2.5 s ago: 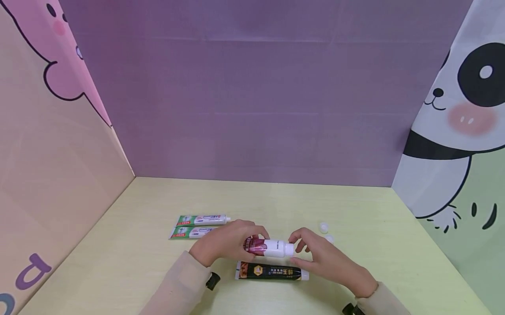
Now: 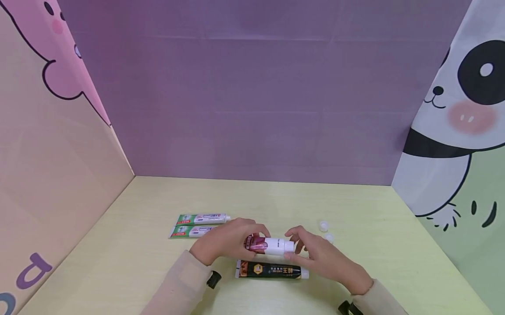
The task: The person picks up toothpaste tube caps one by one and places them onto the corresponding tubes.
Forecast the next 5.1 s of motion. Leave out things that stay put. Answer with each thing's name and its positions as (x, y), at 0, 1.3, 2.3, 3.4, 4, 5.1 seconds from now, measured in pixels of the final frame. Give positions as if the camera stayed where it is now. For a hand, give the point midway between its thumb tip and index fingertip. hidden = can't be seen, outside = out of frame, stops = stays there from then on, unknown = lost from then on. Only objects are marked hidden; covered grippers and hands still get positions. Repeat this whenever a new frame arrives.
white and magenta toothpaste tube: (260, 245) (260, 244) (264, 240) (270, 244) (270, 247) (269, 251)
wide white toothpaste cap: (290, 248) (292, 246) (297, 244) (306, 248) (305, 251) (305, 255)
left hand: (255, 244) (257, 244) (252, 240) (245, 243) (247, 245) (248, 246)
right hand: (278, 244) (282, 245) (286, 244) (295, 248) (294, 250) (295, 254)

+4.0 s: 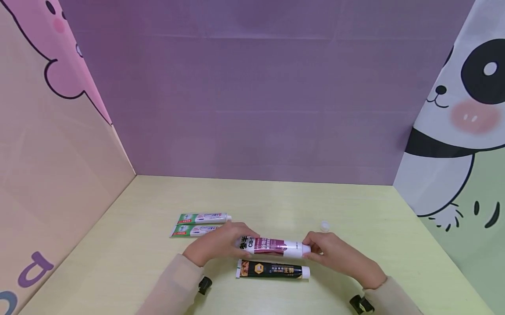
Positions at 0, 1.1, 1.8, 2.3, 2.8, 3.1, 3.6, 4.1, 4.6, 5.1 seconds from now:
left hand: (248, 245) (249, 245) (249, 244) (239, 237) (219, 230) (212, 232) (207, 232) stops
right hand: (296, 250) (296, 254) (296, 252) (299, 248) (306, 243) (310, 240) (316, 238) stops

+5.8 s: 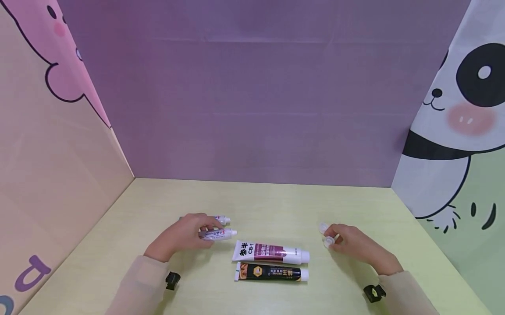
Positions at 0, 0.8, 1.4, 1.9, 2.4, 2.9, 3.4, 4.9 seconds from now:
green and white toothpaste tube: (209, 235) (229, 234) (240, 237) (246, 240) (249, 241) (255, 244) (258, 244) (260, 242)
small white toothpaste cap: (329, 242) (325, 242) (315, 243) (307, 246) (300, 245) (294, 245) (291, 246) (289, 245)
left hand: (211, 234) (230, 235) (241, 236) (248, 239) (250, 240) (257, 242) (260, 244) (262, 244)
right hand: (319, 241) (313, 241) (305, 242) (299, 244) (293, 245) (285, 243) (284, 244) (280, 240)

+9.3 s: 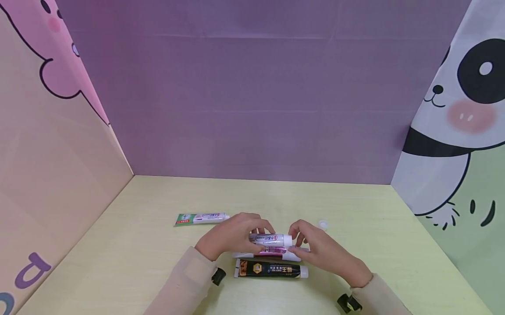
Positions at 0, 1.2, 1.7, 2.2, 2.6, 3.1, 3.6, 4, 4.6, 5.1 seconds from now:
green and white toothpaste tube: (257, 239) (259, 238) (259, 238) (262, 236) (268, 236) (270, 232) (270, 227) (270, 229) (270, 232) (270, 234)
small white toothpaste cap: (288, 241) (289, 241) (290, 240) (293, 236) (300, 237) (301, 235) (301, 231) (300, 231) (297, 234) (298, 236)
left hand: (261, 239) (262, 239) (262, 238) (259, 236) (249, 236) (245, 231) (248, 227) stops
right hand: (282, 241) (284, 241) (276, 239) (279, 239) (285, 240) (288, 236) (287, 231) (287, 232) (285, 234) (286, 236)

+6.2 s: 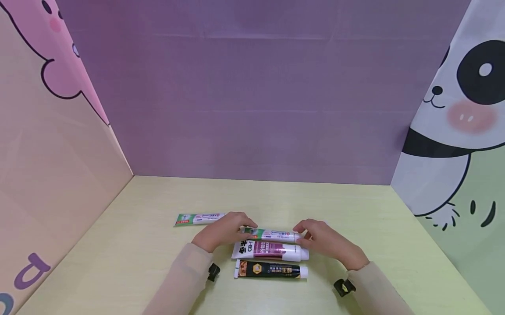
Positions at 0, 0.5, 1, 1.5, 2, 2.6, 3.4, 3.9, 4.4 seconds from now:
green and white toothpaste tube: (202, 219) (202, 219) (202, 219) (202, 219) (207, 218) (210, 221) (216, 221) (219, 223) (225, 224)
left hand: (248, 230) (236, 224) (225, 218) (214, 218) (210, 219) (213, 220) (221, 221) (222, 223) (228, 224)
right hand: (288, 236) (292, 234) (299, 230) (308, 227) (312, 225) (312, 223) (312, 227) stops

